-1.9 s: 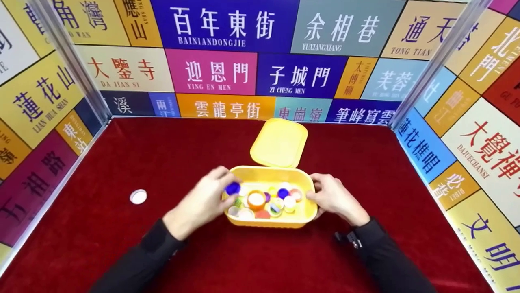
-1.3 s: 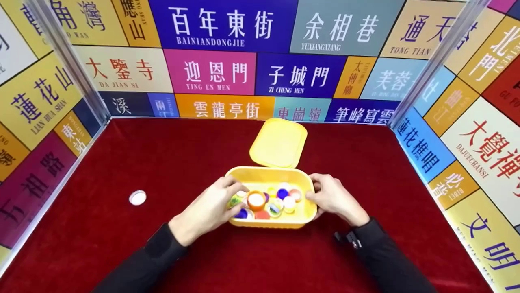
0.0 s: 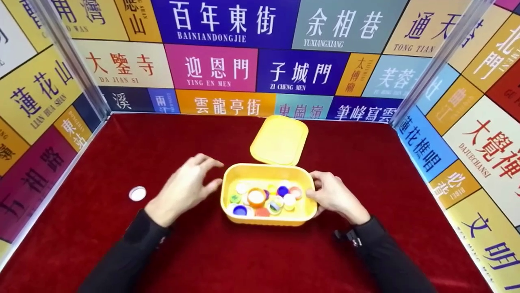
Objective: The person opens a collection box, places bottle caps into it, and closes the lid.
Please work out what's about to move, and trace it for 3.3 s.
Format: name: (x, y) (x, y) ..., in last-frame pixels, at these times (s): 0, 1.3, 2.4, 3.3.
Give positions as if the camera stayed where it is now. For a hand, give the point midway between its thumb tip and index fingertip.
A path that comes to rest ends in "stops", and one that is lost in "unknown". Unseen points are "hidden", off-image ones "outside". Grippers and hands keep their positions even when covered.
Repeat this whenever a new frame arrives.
white bottle cap: (137, 193) (139, 191) (233, 180) hidden
left hand: (226, 170) (146, 187) (242, 178) (253, 185)

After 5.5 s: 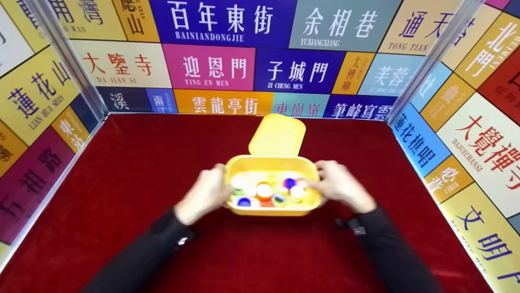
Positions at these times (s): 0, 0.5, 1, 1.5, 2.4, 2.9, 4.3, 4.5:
yellow plastic box: (273, 186) (263, 184) (260, 183) (264, 189) stops
yellow plastic lid: (278, 138) (278, 138) (278, 138) (278, 138) (278, 138) (278, 137) (288, 131) (292, 126)
right hand: (311, 175) (307, 176) (302, 172) (305, 180) (306, 150) (299, 145) (303, 144) (309, 136)

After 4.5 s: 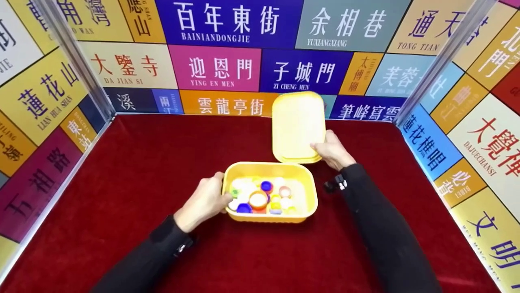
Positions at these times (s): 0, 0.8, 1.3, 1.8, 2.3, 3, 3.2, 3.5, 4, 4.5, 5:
yellow plastic lid: (298, 128) (288, 140) (272, 160) (269, 134) (278, 170) (278, 163) (275, 167) (274, 175) (271, 186) stops
left hand: (234, 185) (239, 144) (243, 144) (235, 141) (247, 158) (234, 143) (239, 152) (239, 157) (236, 163) (237, 167) (240, 171)
right hand: (315, 137) (316, 148) (305, 161) (325, 139) (309, 166) (317, 152) (318, 151) (315, 158) (315, 175) (315, 180) (316, 179)

